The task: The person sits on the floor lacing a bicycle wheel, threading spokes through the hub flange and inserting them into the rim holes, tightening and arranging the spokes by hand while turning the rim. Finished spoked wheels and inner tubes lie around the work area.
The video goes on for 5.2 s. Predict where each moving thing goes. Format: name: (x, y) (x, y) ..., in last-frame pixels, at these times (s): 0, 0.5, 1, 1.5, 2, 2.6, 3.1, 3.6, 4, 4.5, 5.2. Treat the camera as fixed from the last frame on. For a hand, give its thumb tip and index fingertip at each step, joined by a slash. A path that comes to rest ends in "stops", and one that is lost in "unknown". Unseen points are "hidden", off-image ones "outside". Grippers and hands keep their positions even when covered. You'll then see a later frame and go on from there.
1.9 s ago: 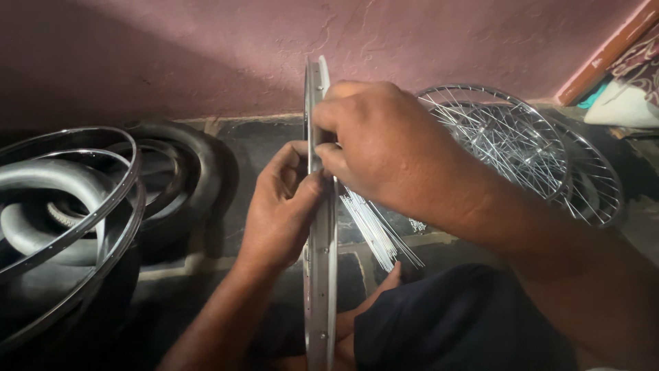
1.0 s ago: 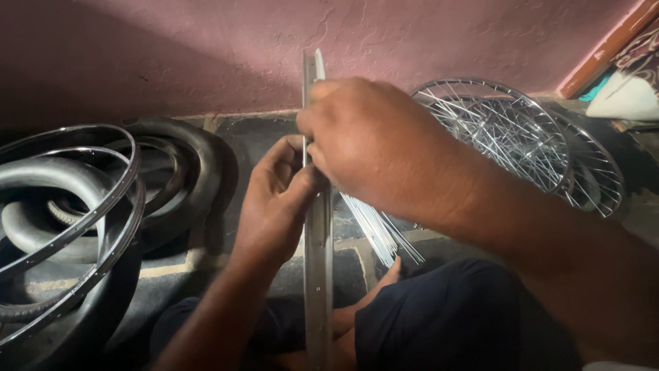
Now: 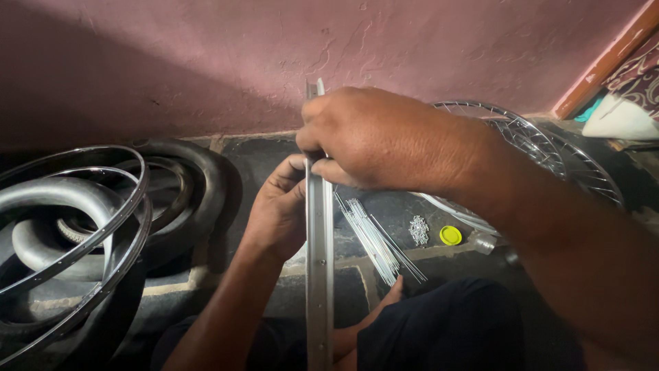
partly laced silver bicycle wheel: (319, 227) (316, 228) (313, 223) (300, 215) (297, 205) (297, 206) (290, 216) (284, 205) (304, 196) (310, 190) (310, 190)
left hand: (310, 175)/(318, 169) (311, 170)/(319, 166) (303, 177)/(316, 167) (292, 183)/(267, 152) (275, 175)/(265, 144) (275, 192)/(272, 159) (265, 191)/(255, 174) (250, 109)/(275, 114) (263, 126)/(285, 131) (282, 185)/(280, 162) (285, 215)/(281, 183)
right hand: (314, 177)/(315, 156) (314, 174)/(318, 159) (311, 172)/(314, 157) (327, 200)/(334, 203) (296, 180)/(299, 185) (273, 169)/(270, 165) (270, 183)/(285, 167) (318, 196)/(323, 173) (414, 223)/(414, 220) (409, 220)/(407, 225) (408, 225)/(407, 225)

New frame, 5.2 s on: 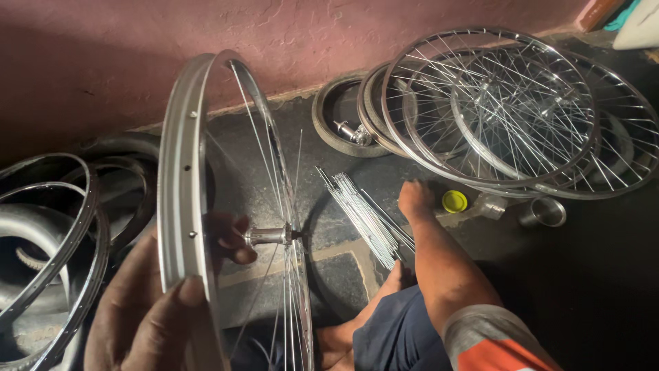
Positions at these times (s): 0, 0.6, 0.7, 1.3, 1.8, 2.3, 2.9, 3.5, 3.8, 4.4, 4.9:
partly laced silver bicycle wheel: (242, 229) (239, 238) (241, 239) (256, 279) (242, 295) (237, 301) (242, 299) (241, 303) (244, 303) (255, 291) (260, 287)
left hand: (196, 290)/(205, 222) (221, 264)/(233, 219) (223, 259)/(231, 214) (253, 257)/(262, 213) (242, 260)/(250, 214) (231, 261)/(244, 212) (239, 261)/(248, 209) (235, 263)/(247, 208) (218, 249)/(243, 210) (254, 209)/(266, 200) (235, 205)/(262, 190)
right hand: (407, 191)/(406, 190) (386, 181)/(386, 179) (375, 174)/(375, 173) (237, 213)/(245, 198) (217, 209)/(231, 197) (217, 225)/(234, 213) (226, 210)/(222, 201) (216, 222)/(219, 208) (220, 217)/(222, 205) (229, 217)/(253, 205) (226, 230)/(252, 222)

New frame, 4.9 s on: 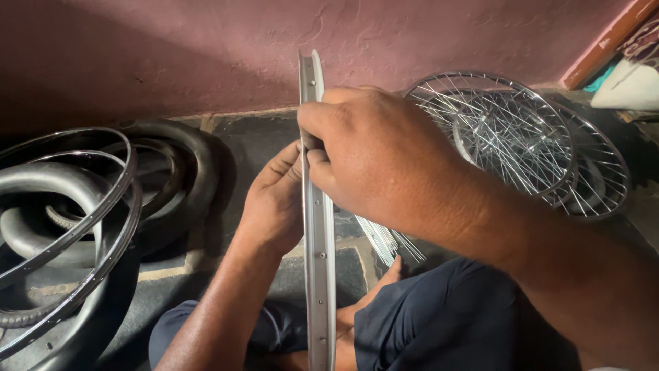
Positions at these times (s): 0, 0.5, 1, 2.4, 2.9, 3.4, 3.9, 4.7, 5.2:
partly laced silver bicycle wheel: (318, 212) (315, 209) (312, 201) (301, 192) (303, 192) (295, 188) (299, 181) (301, 162) (307, 171)
left hand: (303, 154)/(322, 147) (300, 155)/(318, 146) (277, 156)/(304, 149) (294, 176)/(277, 144) (297, 179)/(281, 142) (278, 238)/(262, 205) (256, 114)/(284, 113) (267, 145)/(263, 127) (280, 146)/(286, 130)
right hand: (313, 155)/(330, 153) (307, 152)/(322, 147) (341, 175)/(348, 178) (286, 163)/(282, 157) (279, 154)/(273, 147) (277, 156)/(281, 148) (297, 188)/(314, 158) (401, 200)/(399, 202) (398, 204)/(394, 205)

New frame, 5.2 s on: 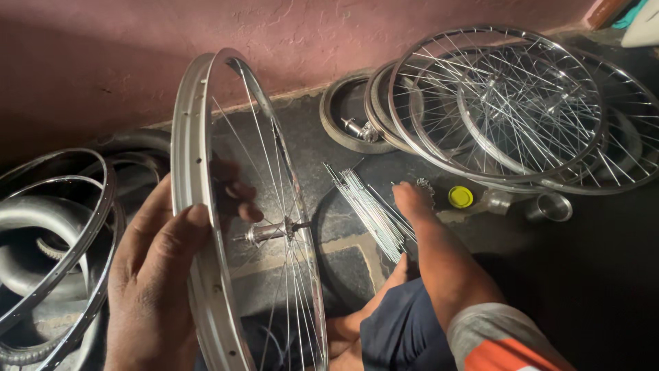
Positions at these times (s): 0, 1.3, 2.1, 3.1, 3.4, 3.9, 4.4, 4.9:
partly laced silver bicycle wheel: (255, 227) (254, 214) (271, 278) (272, 266) (294, 249) (278, 258) (272, 257) (276, 245)
left hand: (205, 212)/(226, 172) (234, 261)/(239, 216) (279, 299)/(263, 222) (259, 279)/(272, 235) (294, 239)/(308, 231) (270, 238)/(286, 221) (256, 237)/(279, 217) (242, 235)/(267, 217)
right hand: (402, 192)/(398, 193) (406, 179)/(404, 174) (256, 238)/(261, 220) (264, 336)/(259, 269) (284, 333)/(285, 267) (259, 340)/(259, 267) (246, 341)/(243, 280) (320, 223)/(328, 211)

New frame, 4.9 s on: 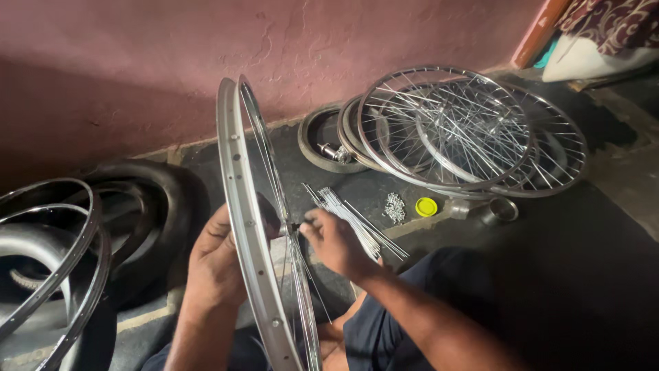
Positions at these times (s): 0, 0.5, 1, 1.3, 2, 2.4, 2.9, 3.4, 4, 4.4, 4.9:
partly laced silver bicycle wheel: (268, 227) (250, 225) (229, 222) (241, 226) (239, 223) (246, 225) (251, 223) (242, 231) (256, 234) (248, 240) (255, 234)
left hand: (241, 217)/(260, 205) (234, 233)/(204, 190) (186, 215)/(182, 190) (202, 243)/(197, 203) (204, 239)/(197, 200) (212, 247)/(208, 205) (203, 269)/(193, 237) (162, 198)/(198, 208) (194, 194)/(215, 193) (192, 203)/(215, 201) (203, 217)/(227, 209)
right hand: (303, 224)/(309, 215) (278, 249)/(281, 242) (268, 258)/(269, 242) (273, 175)/(271, 179) (260, 199)/(260, 182) (248, 183)/(248, 176) (247, 203)/(249, 194) (257, 260)/(263, 223) (280, 225)/(276, 239) (271, 229)/(270, 240) (277, 215)/(278, 228)

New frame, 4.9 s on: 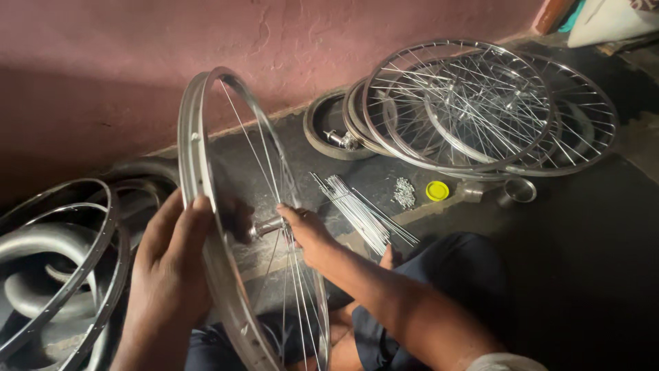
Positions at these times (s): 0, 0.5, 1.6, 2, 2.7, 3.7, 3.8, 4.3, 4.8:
partly laced silver bicycle wheel: (257, 225) (233, 192) (213, 198) (198, 192) (212, 199) (195, 209) (192, 207) (218, 190) (242, 179)
left hand: (195, 211)/(221, 202) (128, 296)/(116, 284) (138, 262)/(116, 280) (134, 282)/(107, 279) (116, 210)/(105, 184) (77, 263)/(59, 251) (70, 267)/(51, 259) (127, 271)/(95, 249) (184, 259)/(161, 258)
right hand: (282, 205)/(284, 218) (261, 201)/(266, 184) (266, 69)/(247, 32) (203, 56)/(183, 38) (213, 73)/(196, 59) (261, 68)/(257, 60) (263, 57)/(255, 52) (293, 70)/(287, 42) (276, 211)/(285, 204)

